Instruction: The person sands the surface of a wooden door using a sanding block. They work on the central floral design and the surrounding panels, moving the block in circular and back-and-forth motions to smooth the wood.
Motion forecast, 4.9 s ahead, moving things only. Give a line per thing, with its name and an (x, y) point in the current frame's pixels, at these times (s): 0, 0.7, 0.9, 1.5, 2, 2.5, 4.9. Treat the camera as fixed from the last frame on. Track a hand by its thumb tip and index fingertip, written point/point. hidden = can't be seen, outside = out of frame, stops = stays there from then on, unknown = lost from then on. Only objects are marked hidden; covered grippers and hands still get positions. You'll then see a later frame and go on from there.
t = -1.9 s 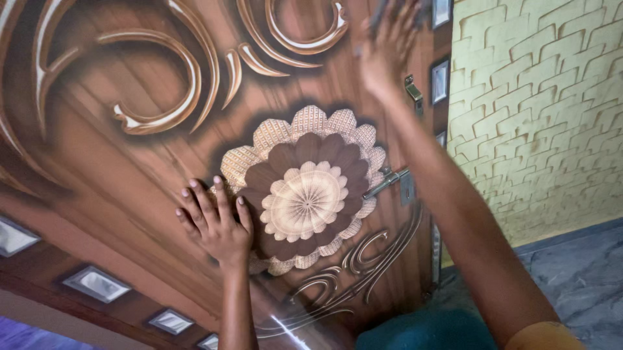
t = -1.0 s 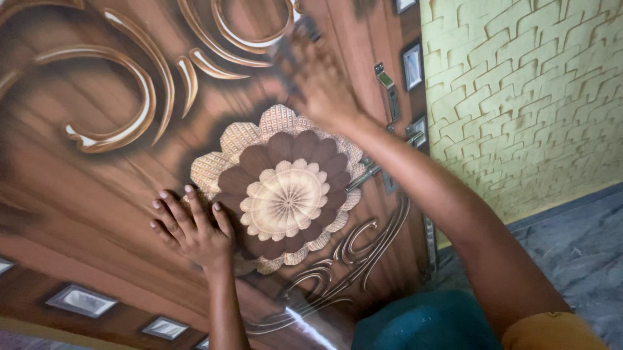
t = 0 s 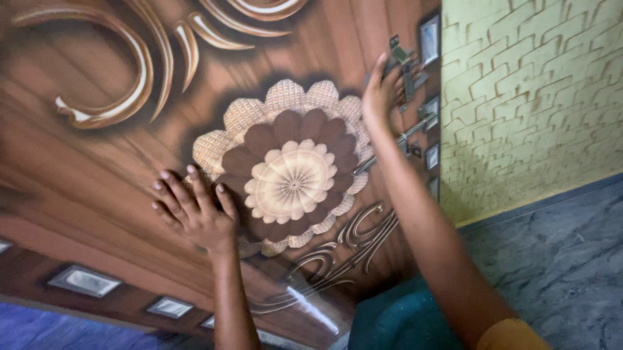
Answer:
grey sanding pad: (397, 68) (272, 136) (273, 179) (378, 110) (397, 116) (422, 86) (286, 258)
right hand: (380, 61)/(406, 60) (255, 182)/(260, 135) (265, 213)/(245, 191) (359, 121)/(385, 97) (389, 117)/(402, 112) (428, 84)/(432, 78) (290, 277)/(281, 261)

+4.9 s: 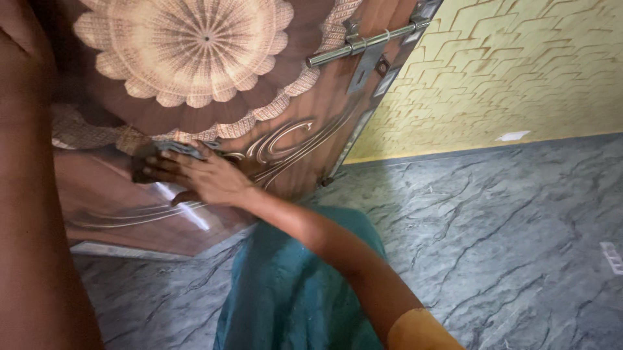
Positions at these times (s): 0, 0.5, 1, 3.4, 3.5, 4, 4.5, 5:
grey sanding pad: (173, 159) (351, 103) (334, 98) (251, 120) (207, 119) outside (156, 202) (340, 99)
right hand: (176, 185)/(165, 162) (328, 107)/(336, 103) (315, 99)/(341, 92) (195, 142)/(243, 108) (151, 160)/(189, 114) (113, 259)/(84, 234) (181, 221)/(163, 208) (308, 117)/(329, 99)

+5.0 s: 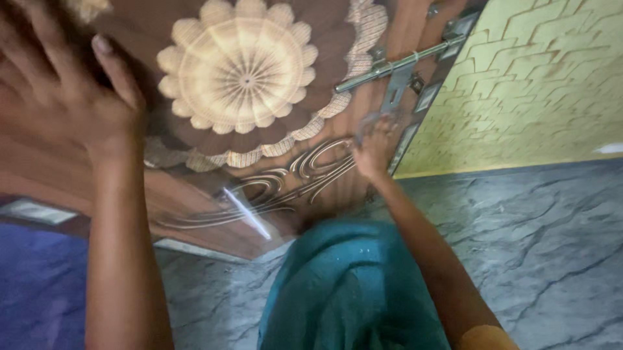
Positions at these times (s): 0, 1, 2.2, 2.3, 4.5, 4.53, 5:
grey sanding pad: (377, 124) (242, 169) (316, 135) (273, 134) (502, 10) (509, 8) outside
left hand: (95, 54)/outside (119, 40)/outside (111, 40)/outside (112, 39)/outside unknown
right hand: (347, 140)/(367, 124) (229, 200)/(234, 165) (272, 172)/(295, 133) (248, 179)/(246, 138) (521, 3)/outside (525, 4)/outside outside

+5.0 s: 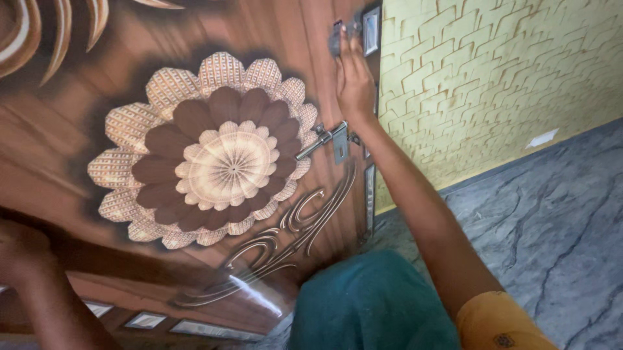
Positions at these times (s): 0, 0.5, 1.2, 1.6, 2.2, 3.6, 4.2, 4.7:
grey sanding pad: (344, 39) (338, 141) (310, 255) (309, 269) (122, 308) outside outside (105, 83)
right hand: (342, 59)/(345, 32) (342, 143)/(340, 132) (327, 258)/(325, 240) (328, 260)/(326, 255) (287, 302)/(277, 285) (291, 297)/(281, 285) (295, 294)/(287, 278) (187, 161)/(163, 117)

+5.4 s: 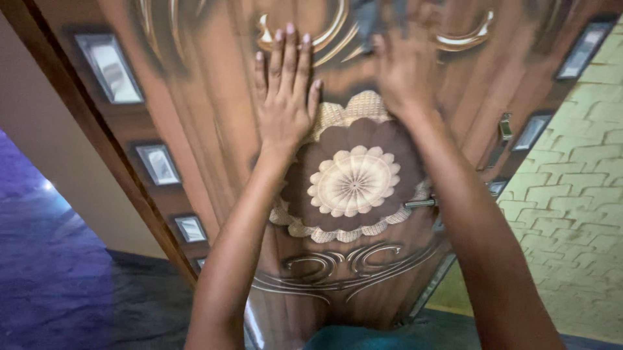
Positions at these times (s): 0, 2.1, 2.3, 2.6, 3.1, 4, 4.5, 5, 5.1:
grey sanding pad: (389, 21) (433, 47) (459, 59) (497, 77) hidden hidden (455, 80) (475, 103) (436, 118)
right hand: (374, 44)/(384, 8) (406, 64)/(428, 30) (463, 31)/(483, 11) (456, 95)/(490, 65) (559, 14)/(562, 12) unknown

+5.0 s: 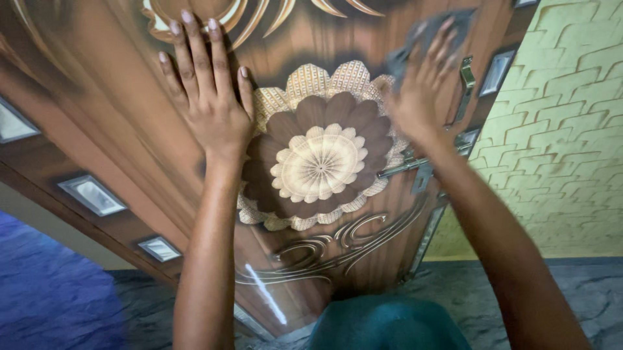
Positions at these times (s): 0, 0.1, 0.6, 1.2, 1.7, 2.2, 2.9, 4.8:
grey sanding pad: (431, 49) (391, 75) (377, 77) (361, 80) (369, 78) (367, 88) (425, 96) hidden
left hand: (239, 65)/(210, 23) (240, 66)/(212, 24) (242, 65)/(214, 26) (242, 67)/(218, 32) (245, 69)/(221, 44) (245, 71)/(222, 47) (246, 73)/(218, 44) (261, 92)/(248, 98)
right hand: (377, 77)/(426, 34) (343, 109)/(381, 62) (373, 32)/(387, 22) (325, 123)/(343, 74) (339, 109)/(366, 61) (340, 121)/(367, 72) (393, 103)/(432, 77) (276, 115)/(284, 86)

